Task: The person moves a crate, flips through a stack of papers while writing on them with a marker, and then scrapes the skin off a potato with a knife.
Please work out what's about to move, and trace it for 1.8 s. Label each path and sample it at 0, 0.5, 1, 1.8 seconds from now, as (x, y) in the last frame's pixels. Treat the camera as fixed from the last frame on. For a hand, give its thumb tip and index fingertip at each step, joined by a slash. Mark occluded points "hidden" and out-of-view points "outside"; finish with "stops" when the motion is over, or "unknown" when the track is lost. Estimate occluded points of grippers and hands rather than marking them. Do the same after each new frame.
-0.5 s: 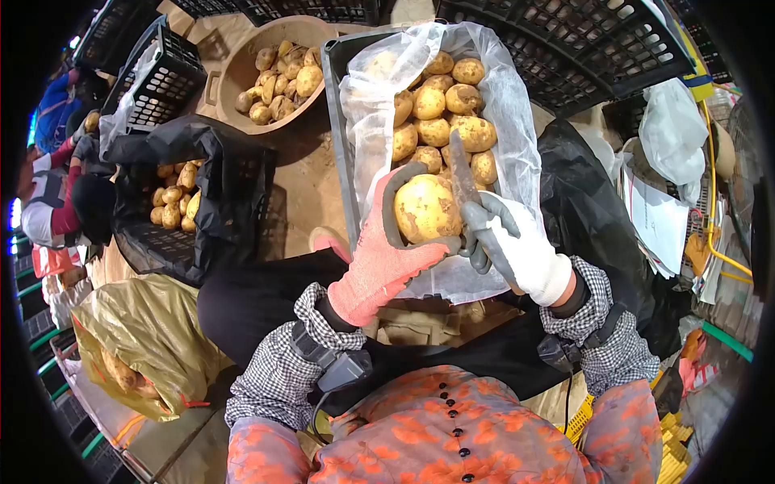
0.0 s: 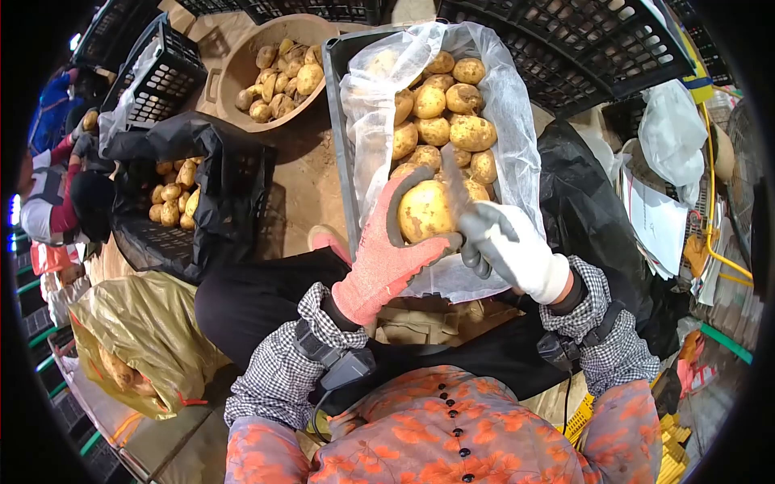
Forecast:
large yellow potato: (427, 213) (427, 213) (426, 220) (443, 229)
small knife: (460, 203) (458, 207) (453, 208) (489, 240)
left hand: (447, 248)/(426, 180) (442, 245)/(420, 176) (440, 249)/(419, 180) (449, 267)/(440, 185)
right hand: (476, 226)/(465, 237) (463, 229)/(462, 243) (458, 240)/(453, 219) (469, 204)/(459, 186)

